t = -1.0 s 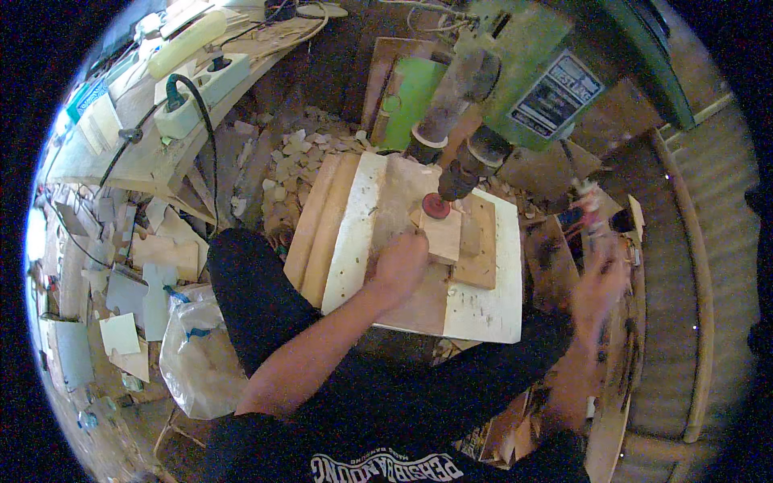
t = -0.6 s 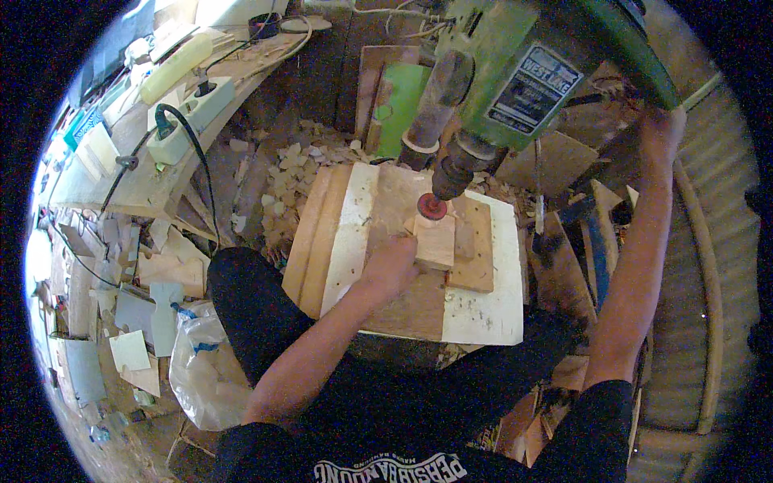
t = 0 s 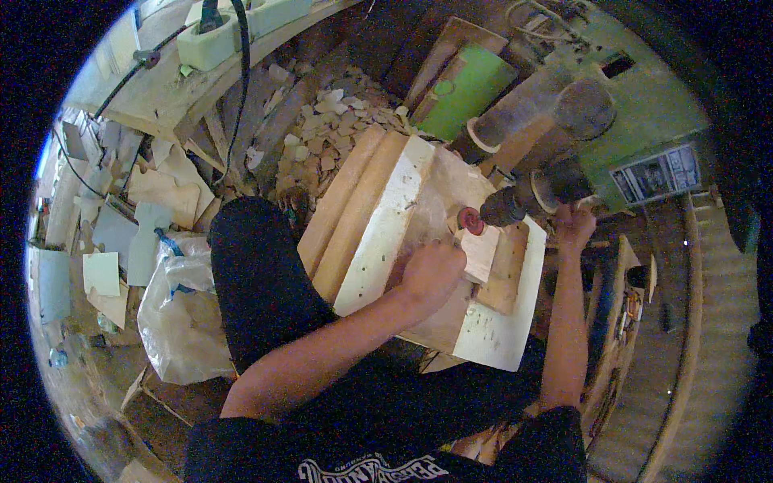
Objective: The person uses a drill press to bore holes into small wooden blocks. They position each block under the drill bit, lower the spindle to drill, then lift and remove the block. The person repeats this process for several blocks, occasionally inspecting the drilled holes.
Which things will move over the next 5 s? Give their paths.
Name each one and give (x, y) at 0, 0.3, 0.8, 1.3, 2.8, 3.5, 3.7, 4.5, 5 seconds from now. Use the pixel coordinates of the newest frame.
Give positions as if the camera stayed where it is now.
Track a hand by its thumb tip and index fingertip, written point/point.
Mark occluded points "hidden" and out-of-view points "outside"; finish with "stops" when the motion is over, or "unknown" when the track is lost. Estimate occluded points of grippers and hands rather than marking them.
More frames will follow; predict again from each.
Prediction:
drill press feed lever with rag-wrapped grip: (576, 210) (582, 212) (593, 239) (683, 243) (583, 204) (579, 205) (579, 206) (686, 248) (699, 206)
left hand: (450, 264)/(450, 261) (449, 271)/(447, 270) (447, 264)/(445, 264) (445, 261)/(442, 259) (448, 262)/(447, 259) (444, 261)/(443, 257) (444, 261)/(443, 257) (438, 262)/(440, 254) (439, 216)/(434, 188)
right hand: (558, 202)/(561, 203) (568, 184)/(571, 185) (567, 262)/(570, 256) (710, 272)/(706, 261) (575, 196)/(581, 192) (570, 201)/(571, 201) (566, 204)/(570, 198) (709, 270)/(711, 256) (724, 203)/(722, 195)

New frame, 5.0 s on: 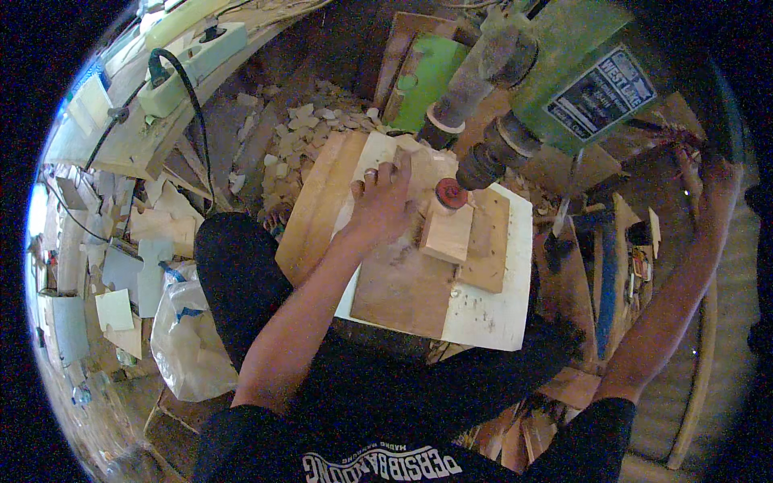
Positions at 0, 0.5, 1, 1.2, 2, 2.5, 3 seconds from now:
drill press feed lever with rag-wrapped grip: (682, 140) (575, 202) (567, 170) (577, 199) (620, 221) (571, 168) (644, 214)
small flat wooden piece: (429, 211) (428, 212) (426, 209) (406, 200) hidden hidden hidden
left hand: (412, 205)/(404, 179) (418, 245)/(420, 238) (420, 251)/(419, 246) (421, 249)/(421, 245) (424, 245)/(423, 231) (421, 258)/(422, 256) (425, 255)/(423, 249)
right hand: (707, 130)/(704, 123) (557, 223)/(564, 204) (542, 150)/(548, 144) (557, 226)/(560, 219) (623, 253)/(615, 242) (543, 145)/(547, 141) (646, 260)/(651, 246)

